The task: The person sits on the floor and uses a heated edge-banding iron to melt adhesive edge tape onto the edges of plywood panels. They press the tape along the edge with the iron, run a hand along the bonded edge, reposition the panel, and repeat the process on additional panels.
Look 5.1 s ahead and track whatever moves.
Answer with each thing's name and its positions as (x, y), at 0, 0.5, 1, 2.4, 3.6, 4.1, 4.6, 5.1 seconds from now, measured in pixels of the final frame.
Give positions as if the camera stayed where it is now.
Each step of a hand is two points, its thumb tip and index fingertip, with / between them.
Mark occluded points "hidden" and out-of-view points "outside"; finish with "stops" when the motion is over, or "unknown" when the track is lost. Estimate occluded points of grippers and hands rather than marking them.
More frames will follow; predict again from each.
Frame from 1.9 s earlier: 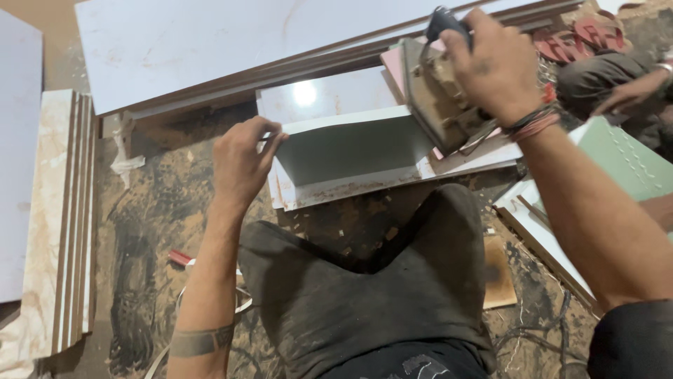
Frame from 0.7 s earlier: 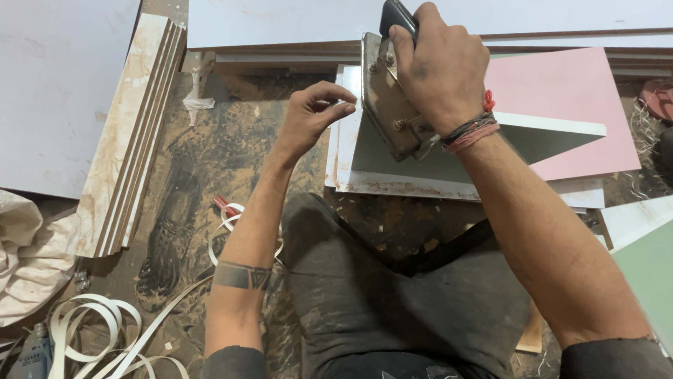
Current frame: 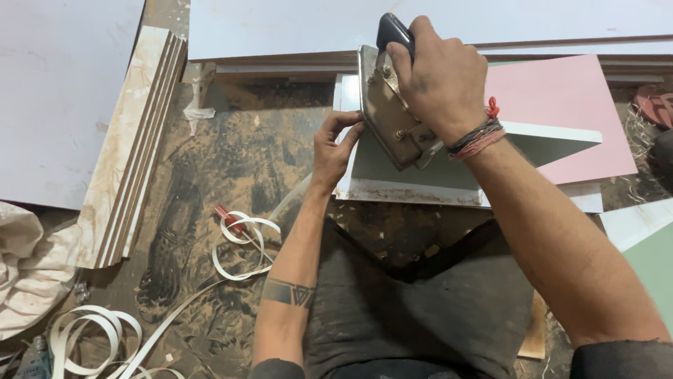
metal clothes iron with black handle: (393, 107) (394, 109) (462, 125) (450, 127) (556, 289) (528, 314) stops
green laminated plywood panel: (463, 156) (467, 155) (456, 157) (468, 164) (437, 147) (448, 146) (455, 142) (446, 150)
left hand: (365, 124)/(362, 113) (365, 124)/(357, 110) (370, 128)/(372, 112) (369, 130)/(370, 116) (330, 125)/(338, 107) (340, 126)/(343, 102) (342, 127)/(344, 116) (347, 129)/(350, 116)
right hand: (393, 44)/(418, 42) (391, 49)/(416, 46) (464, 65)/(486, 63) (450, 77)/(470, 75) (563, 261)/(563, 259) (658, 144)/(652, 134) (342, 83)/(353, 41) (465, 154)/(461, 94)

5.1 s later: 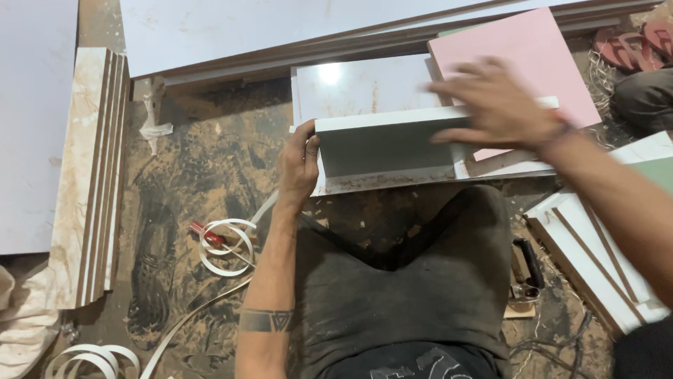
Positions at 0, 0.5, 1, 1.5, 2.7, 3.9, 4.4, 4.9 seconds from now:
green laminated plywood panel: (415, 142) (418, 143) (417, 151) (411, 160) (390, 148) (394, 158) (379, 160) (398, 155)
long white edge-banding tape: (226, 247) (226, 247) (226, 247) (226, 247) (226, 247) (187, 212) (180, 221) (236, 214)
left hand: (316, 136)/(317, 122) (311, 147)/(309, 129) (326, 86)/(327, 67) (571, 98)/(534, 53) (326, 149)/(309, 125) (310, 153)/(306, 143) (286, 160)/(283, 144) (376, 150)/(373, 125)
right hand: (433, 145)/(422, 85) (274, 173)/(267, 116) (500, 134)/(562, 71) (498, 143)/(517, 112) (390, 163)/(388, 90) (477, 134)/(494, 105) (474, 117)/(479, 105) (465, 119)/(470, 107)

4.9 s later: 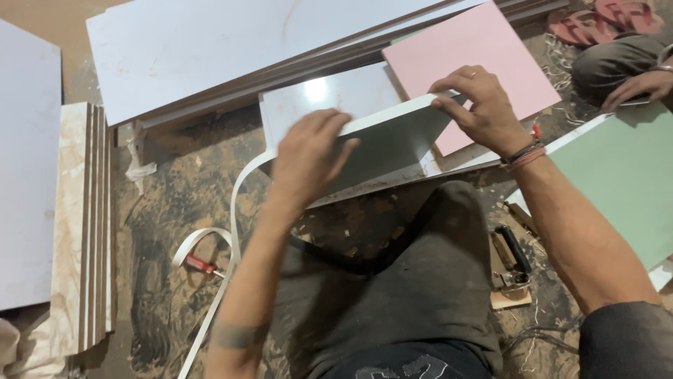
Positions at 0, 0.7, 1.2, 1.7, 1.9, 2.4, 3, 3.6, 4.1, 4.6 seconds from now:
metal clothes iron with black handle: (509, 262) (504, 259) (553, 141) (516, 74) (480, 81) (486, 74) (435, 91) (368, 120) (499, 79) (367, 122)
green laminated plywood panel: (373, 145) (390, 134) (388, 139) (378, 140) (378, 142) (373, 145) (371, 152) (354, 165) (360, 155) (342, 169)
long white edge-banding tape: (233, 226) (242, 211) (243, 212) (241, 214) (240, 217) (240, 220) (240, 225) (196, 241) (186, 245) (191, 245)
left hand: (350, 142)/(343, 119) (394, 112)/(386, 113) (389, 118)/(382, 117) (389, 115)/(380, 113) (389, 116)/(380, 113) (385, 114)/(375, 112) (378, 121)/(370, 118) (294, 156)/(290, 151) (276, 164)/(270, 160) (272, 165)/(264, 159)
right hand: (430, 102)/(433, 91) (492, 224)/(495, 230) (593, 103)/(585, 121) (523, 5)/(530, 21) (482, 16)/(491, 19) (485, 5)/(497, 11) (432, 22)/(448, 26) (349, 64)/(362, 58) (500, 22)/(508, 12) (346, 66)/(363, 59)

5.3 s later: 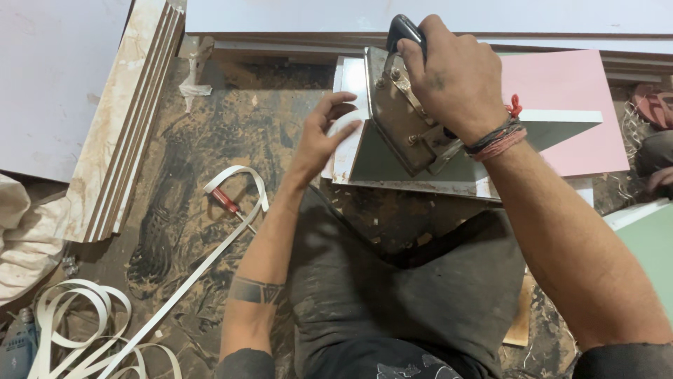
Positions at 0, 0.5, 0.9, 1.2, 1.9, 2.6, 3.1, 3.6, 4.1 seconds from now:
metal clothes iron with black handle: (406, 108) (397, 108) (396, 109) (393, 107) (392, 108) (601, 116) (396, 111) (577, 121) (479, 117)
green laminated plywood panel: (457, 145) (452, 149) (452, 149) (453, 147) (448, 146) (431, 148) (443, 144) (429, 153) (422, 155)
left hand: (359, 122)/(352, 98) (359, 116)/(346, 127) (359, 120)/(351, 124) (356, 120)/(356, 112) (352, 125)/(339, 107) (343, 128)/(329, 122) (342, 126)/(327, 118) (341, 134)/(326, 128) (345, 131)/(330, 122)
right hand: (403, 41)/(424, 40) (400, 40)/(420, 39) (399, 40)/(420, 40) (395, 39)/(417, 37) (395, 44)/(420, 44) (638, 49)/(649, 46) (385, 58)/(405, 58) (597, 53)/(609, 55) (484, 53)/(496, 48)

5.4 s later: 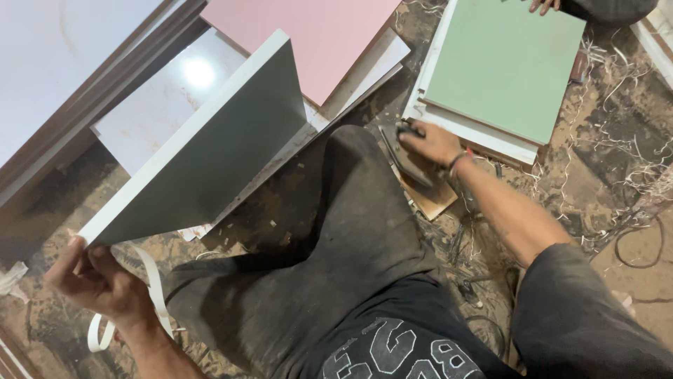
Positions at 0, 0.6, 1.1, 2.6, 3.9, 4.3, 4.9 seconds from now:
metal clothes iron with black handle: (412, 158) (420, 173) stops
green laminated plywood panel: (216, 153) (217, 148) (220, 143) (203, 161) (191, 164) (194, 162) (182, 164)
long white edge-banding tape: (154, 284) (154, 284) (154, 284) (154, 284) hidden (121, 322) (118, 312)
left hand: (100, 251)/(82, 248) (111, 232)/(94, 221) (133, 223)/(123, 213) (123, 223)/(114, 210) (110, 207)/(97, 195) (68, 241)/(58, 225) (77, 243)/(58, 224)
right hand: (396, 135)/(405, 128) (251, 13)/(252, 6) (23, 271)/(15, 215) (250, 33)/(236, 33) (239, 98)/(223, 67) (272, 67)/(258, 36) (245, 64)/(234, 46)

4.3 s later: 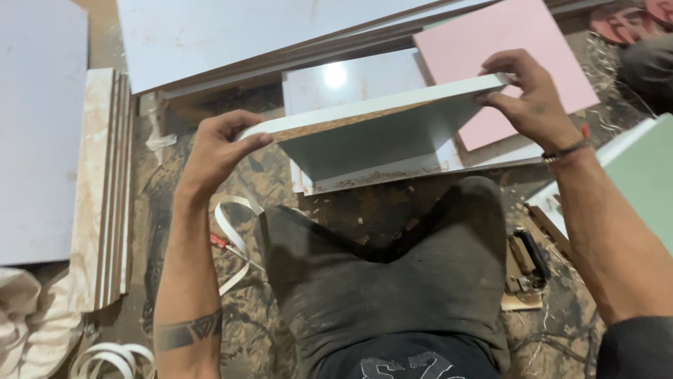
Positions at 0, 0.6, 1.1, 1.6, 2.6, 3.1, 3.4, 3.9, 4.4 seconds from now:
metal clothes iron with black handle: (524, 263) (524, 263) (524, 263) (522, 262) (517, 64) (491, 67) (515, 60) (393, 97) (452, 74)
green laminated plywood panel: (379, 137) (371, 133) (387, 124) (391, 123) (379, 129) (375, 135) (372, 132) (373, 144) (358, 142)
long white edge-banding tape: (233, 219) (234, 210) (257, 178) (258, 172) (242, 191) (236, 196) (236, 195) (219, 214) (235, 221)
left hand: (272, 139)/(269, 125) (274, 144)/(269, 125) (394, 101)/(392, 93) (390, 100)/(383, 102) (387, 104)/(378, 105) (384, 103)/(375, 104) (384, 102)/(374, 104) (314, 131)/(314, 127) (278, 138)/(274, 136)
right hand: (478, 101)/(486, 74) (464, 88)/(465, 71) (469, 82)/(469, 59) (502, 229)/(503, 232) outside outside outside (372, 33)/(396, 33) (440, 21)/(455, 7)

